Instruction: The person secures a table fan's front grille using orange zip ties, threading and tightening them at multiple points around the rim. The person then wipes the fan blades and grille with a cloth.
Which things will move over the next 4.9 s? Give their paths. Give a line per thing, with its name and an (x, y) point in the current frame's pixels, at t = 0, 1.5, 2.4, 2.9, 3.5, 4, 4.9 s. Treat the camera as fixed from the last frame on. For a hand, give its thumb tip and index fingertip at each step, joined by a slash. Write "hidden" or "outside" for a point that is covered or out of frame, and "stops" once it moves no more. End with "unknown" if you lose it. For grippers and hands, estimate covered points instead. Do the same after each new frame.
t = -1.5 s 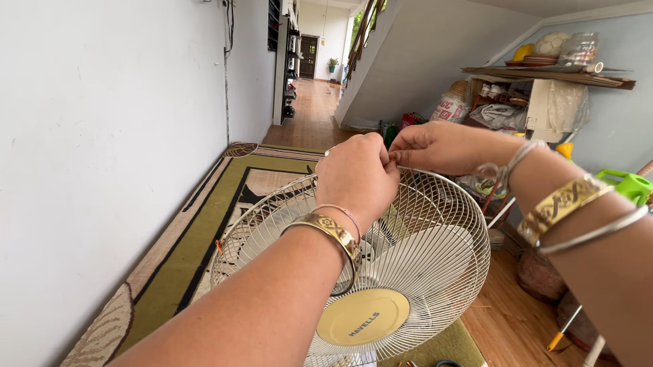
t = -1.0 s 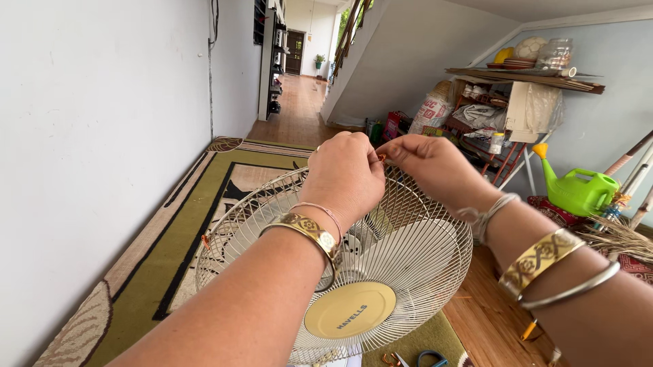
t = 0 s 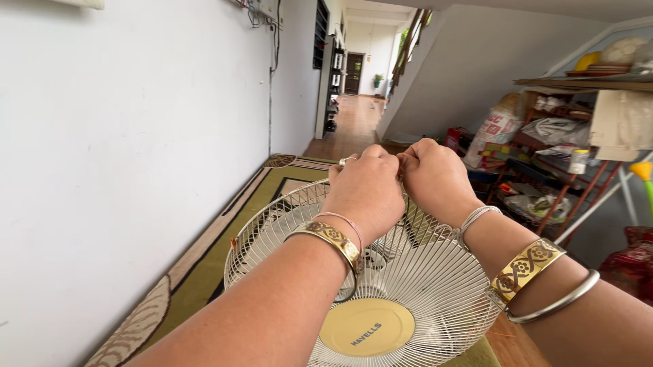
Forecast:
dirty white cloth: hidden outside outside (433, 354) (465, 307) (498, 261) (431, 254)
orange zip tie: (400, 157) (402, 182) stops
left hand: (388, 184)/(393, 179) outside/(274, 342) outside (378, 277)/(380, 276) (379, 200)/(363, 176) (379, 202)/(375, 182) (362, 193)/(331, 164)
right hand: (404, 155)/(411, 162) (398, 366)/(385, 361) outside (425, 315)/(442, 282) (428, 312)/(404, 279) (478, 221)/(480, 195) (444, 261)/(444, 221)

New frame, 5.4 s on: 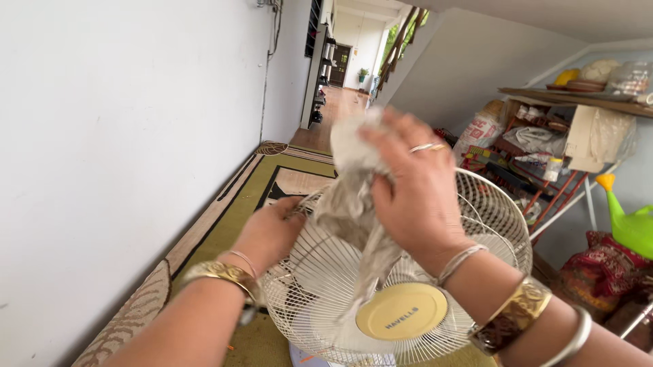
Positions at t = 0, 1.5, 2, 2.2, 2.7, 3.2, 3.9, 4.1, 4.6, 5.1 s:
dirty white cloth: (357, 194) (290, 262) (311, 326) (310, 314) (336, 295) (325, 289) (333, 300) (334, 300) (345, 287) (467, 243)
orange zip tie: hidden (274, 235) (285, 226) (288, 222) (284, 224) (279, 217) (272, 207) (275, 210) (276, 215) (277, 221)
left hand: (298, 219)/(297, 207) (277, 244)/(275, 230) (274, 228)/(282, 226) (278, 214)/(281, 231) (288, 211)/(287, 216) (279, 198)/(288, 210) (293, 215)/(293, 224) (295, 218)/(293, 226) (291, 196)/(275, 199) (449, 175)/(438, 149)
right hand: (388, 183)/(372, 145) (322, 258)/(290, 235) (298, 277)/(324, 279) (291, 246)/(316, 249) (290, 231)/(318, 225) (296, 222)/(300, 224) (299, 243)/(308, 241) (298, 244)/(309, 241) (306, 210)/(347, 225) (462, 136)/(473, 140)

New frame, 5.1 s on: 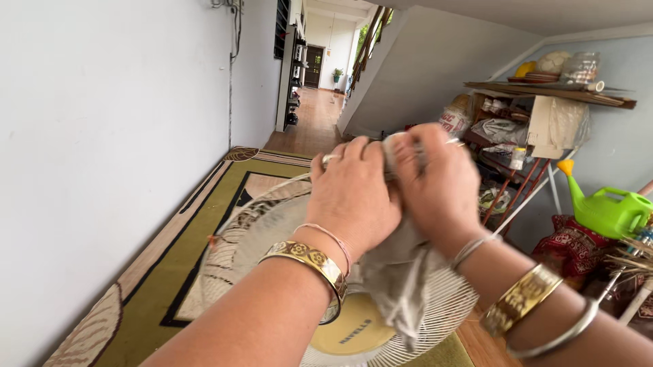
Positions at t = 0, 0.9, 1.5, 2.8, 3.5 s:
white table fan: (342, 270) (392, 285) (370, 283) (397, 274) (344, 276)
dirty white cloth: (400, 255) (493, 233) (474, 284) (470, 264) outside
left hand: (388, 182)/(377, 154) (407, 204)/(401, 171) (419, 209)/(416, 175) (403, 210)/(400, 162) (394, 337)/(347, 285)
right hand: (400, 141)/(413, 144) (457, 228)/(445, 182) (485, 274)/(485, 240) (479, 293)/(471, 260) (452, 327)/(454, 333)

